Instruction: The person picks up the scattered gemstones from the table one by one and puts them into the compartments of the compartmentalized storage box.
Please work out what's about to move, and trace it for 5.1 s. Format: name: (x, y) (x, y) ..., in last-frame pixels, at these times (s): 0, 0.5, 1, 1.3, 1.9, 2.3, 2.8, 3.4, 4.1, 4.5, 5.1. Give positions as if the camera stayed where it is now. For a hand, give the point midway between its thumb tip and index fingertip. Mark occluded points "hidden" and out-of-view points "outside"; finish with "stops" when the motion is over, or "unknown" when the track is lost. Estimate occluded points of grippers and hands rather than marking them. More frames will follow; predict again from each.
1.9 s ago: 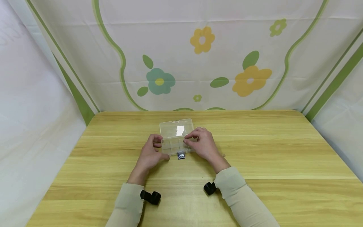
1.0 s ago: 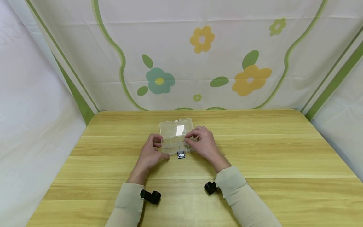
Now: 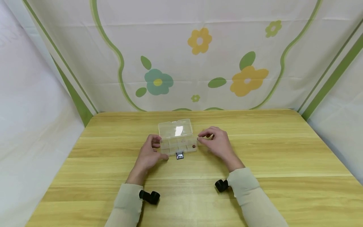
green gemstone: hidden (208, 143) (208, 143) (208, 144) (208, 144) (207, 144) (207, 143) (207, 142) (201, 141) (197, 141) (189, 143)
right hand: (198, 138) (209, 140) (209, 142) (209, 143) (208, 143) (208, 144) (208, 143) (208, 141) (202, 141) (198, 141) (190, 143)

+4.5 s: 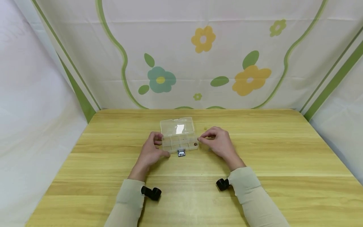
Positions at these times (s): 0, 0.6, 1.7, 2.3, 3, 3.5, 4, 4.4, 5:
green gemstone: (199, 139) (191, 141) (180, 145) (177, 147) stops
right hand: (200, 140) (191, 141) (180, 145) (177, 146) stops

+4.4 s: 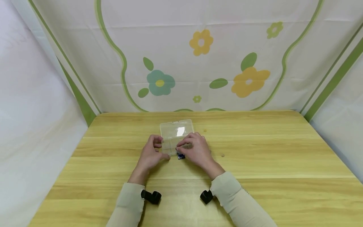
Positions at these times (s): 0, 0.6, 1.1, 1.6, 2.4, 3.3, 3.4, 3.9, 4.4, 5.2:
right hand: (176, 149) (177, 150) (181, 146) (199, 143) (211, 149) (211, 152) stops

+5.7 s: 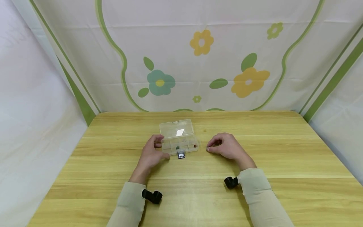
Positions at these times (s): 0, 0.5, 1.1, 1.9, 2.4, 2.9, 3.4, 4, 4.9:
pale purple gemstone: (207, 149) (202, 145) (199, 141) (184, 139) (177, 139) stops
right hand: (207, 149) (202, 146) (198, 142) (184, 140) (176, 140) stops

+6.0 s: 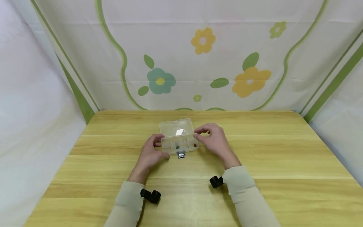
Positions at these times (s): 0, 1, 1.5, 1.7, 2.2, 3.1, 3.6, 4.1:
pale pink gemstone: (223, 155) (223, 155) (223, 155) (223, 155) (222, 155) (222, 154) (222, 154) (224, 145)
right hand: (194, 134) (223, 153) (224, 156) (223, 156) (223, 156) (223, 156) (223, 154) (225, 146)

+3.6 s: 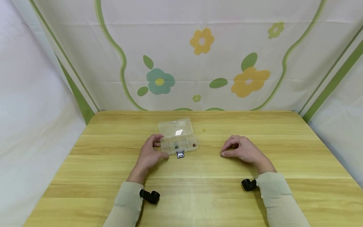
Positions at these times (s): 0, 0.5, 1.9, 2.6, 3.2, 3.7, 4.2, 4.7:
pale pink gemstone: (221, 153) (223, 145) (208, 141) (194, 139) (183, 139) (176, 141) (171, 143) (169, 146)
right hand: (222, 154) (224, 145) (209, 141) (195, 139) (183, 139) (176, 141) (170, 143) (169, 146)

